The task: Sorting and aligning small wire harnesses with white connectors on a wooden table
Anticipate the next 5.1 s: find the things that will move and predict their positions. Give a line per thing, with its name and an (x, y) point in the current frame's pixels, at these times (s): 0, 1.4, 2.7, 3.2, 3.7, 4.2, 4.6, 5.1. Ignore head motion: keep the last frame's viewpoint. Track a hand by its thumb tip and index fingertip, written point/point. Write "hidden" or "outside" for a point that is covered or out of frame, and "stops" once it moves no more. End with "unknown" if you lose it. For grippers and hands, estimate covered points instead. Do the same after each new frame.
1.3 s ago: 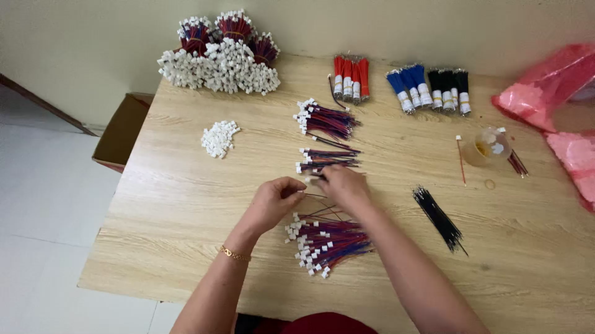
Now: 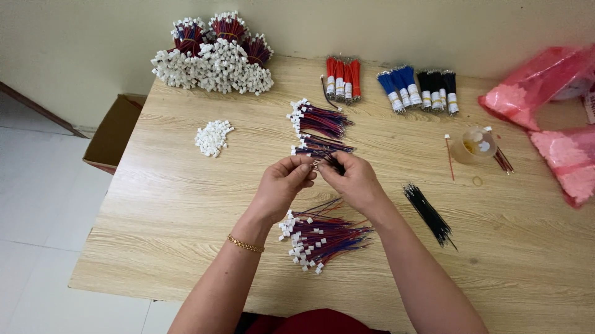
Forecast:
small bunch of black wires: (335, 164) (326, 162) (322, 172) (326, 167) (332, 166) stops
left hand: (307, 165)/(311, 160) (307, 166)/(310, 159) (312, 185)/(308, 173) (305, 170)/(307, 164) stops

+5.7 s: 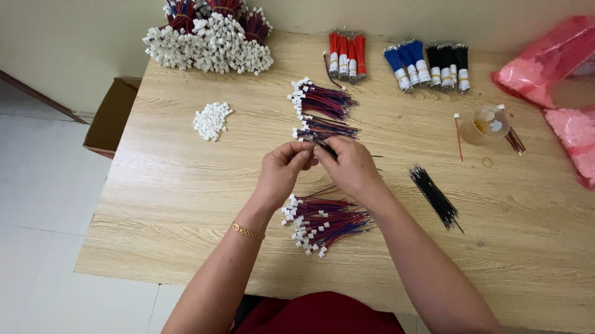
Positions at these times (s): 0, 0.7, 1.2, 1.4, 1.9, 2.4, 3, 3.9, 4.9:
small bunch of black wires: (327, 148) (339, 145) (325, 160) (326, 160) (328, 160) (338, 156) (339, 155) (334, 159) (336, 151)
red-blue wire harness with white connector: hidden hidden (303, 194) (311, 172) (318, 165) (318, 161) (317, 159) (318, 162) (321, 164)
left hand: (308, 151)/(313, 144) (294, 199)/(295, 192) (293, 193)/(295, 190) (297, 181)/(302, 174) (315, 165)/(314, 161) (310, 160)/(312, 153) (308, 157)/(310, 149) (312, 160)/(313, 154) (297, 198)/(299, 190)
right hand: (318, 149)/(322, 149) (334, 148)/(332, 151) (325, 165)/(323, 165) (326, 167)/(325, 166) (323, 165)/(323, 168) (324, 161)/(327, 159) (323, 161)/(327, 159) (322, 166)/(328, 162) (329, 154)/(323, 150)

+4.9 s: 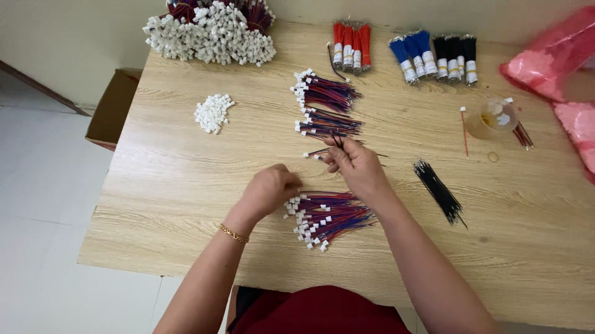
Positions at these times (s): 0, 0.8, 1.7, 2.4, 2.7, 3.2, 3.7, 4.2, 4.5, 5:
small bunch of black wires: (339, 145) (336, 155) (340, 151) (339, 152) (340, 151) (341, 150) (336, 152) (338, 152) (390, 129) (397, 167)
red-blue wire harness with white connector: (324, 158) hidden (333, 168) (333, 168) (333, 168) (333, 168) (333, 168) (333, 168) (333, 168) hidden
red-blue wire harness with white connector: (311, 192) (320, 158) (321, 155) (321, 155) (321, 156) (321, 156) (321, 156) (323, 158) (335, 151) (344, 156)
left hand: (299, 192)/(301, 185) (316, 159)/(314, 152) (314, 154)/(317, 151) (312, 154)/(316, 147) (312, 155)/(316, 149) (313, 154)/(317, 148) (314, 155)/(318, 149) (316, 156)/(321, 150) (306, 148)/(310, 142) (327, 162)/(327, 157)
right hand: (332, 148)/(326, 144) (324, 159)/(324, 157) (327, 156)/(328, 151) (328, 153)/(331, 149) (327, 155)/(331, 151) (326, 155)/(330, 151) (326, 158)/(329, 153) (326, 158)/(330, 161) (389, 129)/(379, 129) (391, 167)/(384, 166)

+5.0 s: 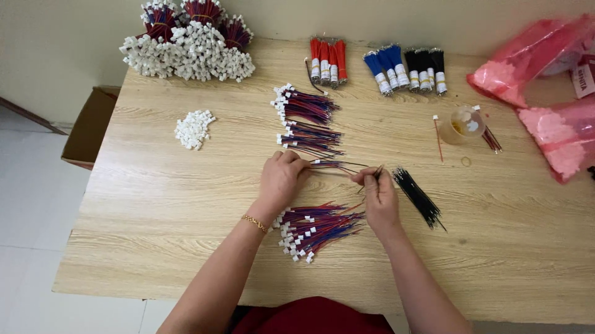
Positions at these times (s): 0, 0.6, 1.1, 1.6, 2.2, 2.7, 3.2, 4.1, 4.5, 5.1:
small bunch of black wires: (376, 174) (370, 159) (338, 161) (335, 161) (330, 164) (329, 182) (335, 177) (332, 168) (328, 162) (325, 164)
red-blue wire harness with white connector: (325, 165) (330, 159) (322, 160) (311, 162) (312, 153) (312, 153) (312, 153) hidden hidden hidden
red-blue wire harness with white connector: hidden hidden hidden hidden hidden hidden (306, 207) (310, 172) stops
left hand: (309, 173)/(309, 167) (317, 159)/(317, 157) (317, 158)/(315, 159) (296, 152)/(300, 145) (293, 213)/(289, 207) (293, 210)/(286, 207) (294, 215)/(287, 212) (302, 168)/(304, 159) (303, 165)/(303, 157) (297, 166)/(300, 157)
right hand: (370, 174)/(363, 174) (366, 158)/(360, 157) (325, 167)/(327, 163) (323, 166)/(327, 160) (321, 172)/(320, 169) (323, 184)/(321, 187) (326, 181)/(324, 179) (320, 172)/(321, 168) (319, 164)/(321, 161) (313, 168)/(316, 167)

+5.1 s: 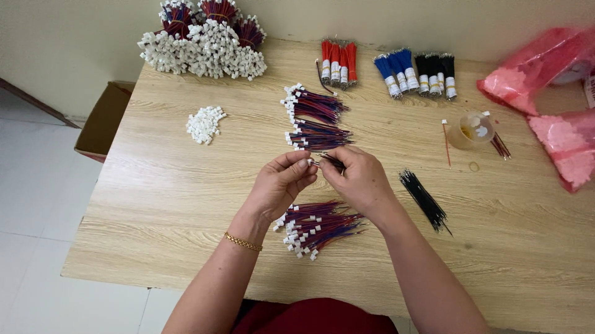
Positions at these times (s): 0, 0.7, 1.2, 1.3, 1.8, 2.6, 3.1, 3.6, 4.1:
small bunch of black wires: (333, 161) (330, 163) (336, 207) (336, 217) (322, 194) (327, 174) stops
red-blue wire harness with white connector: hidden hidden hidden hidden (313, 198) (318, 193) (312, 182) (316, 175) (316, 177)
left hand: (305, 163)/(307, 155) (310, 164)/(311, 157) (298, 171)/(301, 163) (303, 190)/(306, 185) (310, 205)/(309, 201) (309, 194)/(312, 189) (299, 178)/(305, 169) (307, 177)/(314, 166) (310, 176)/(313, 172)
right hand: (320, 165)/(323, 164) (318, 164)/(321, 163) (335, 215)/(332, 208) (331, 226)/(331, 219) (321, 199)/(318, 193) (328, 181)/(322, 170) (331, 182)/(324, 181) (327, 175)/(320, 173) (321, 176)/(318, 181)

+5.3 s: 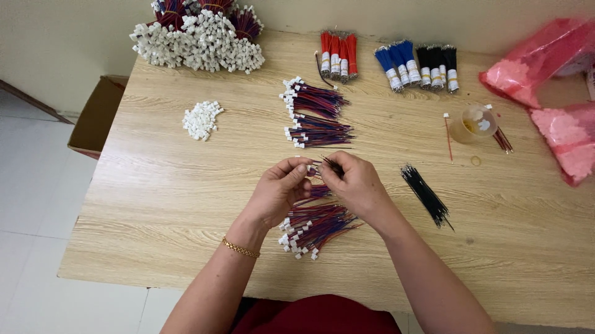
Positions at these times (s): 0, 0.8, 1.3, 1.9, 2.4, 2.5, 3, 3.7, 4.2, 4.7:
small bunch of black wires: (334, 167) (329, 165) (327, 154) (316, 156) (319, 161) (319, 161) (330, 157) (327, 162) (325, 162) (319, 158)
red-blue wire harness with white connector: (314, 170) (313, 169) (312, 157) hidden hidden hidden hidden hidden hidden hidden
red-blue wire harness with white connector: hidden hidden hidden (312, 173) (314, 173) (314, 172) (314, 163) (308, 161) (307, 160) (304, 155)
left hand: (303, 166)/(310, 163) (302, 166)/(309, 163) (303, 162)/(306, 155) (302, 158)/(302, 151) (308, 160)/(310, 156) (307, 160)/(310, 157) (303, 159)/(307, 155) (296, 156)/(299, 148) stops
right hand: (320, 169)/(322, 168) (317, 167)/(322, 168) (316, 151)/(318, 153) (315, 159)/(314, 168) (319, 169)/(313, 172) (318, 168)/(314, 169) (317, 158)/(317, 159) (314, 161)/(316, 163) (312, 162)/(316, 163) (306, 157)/(309, 159)

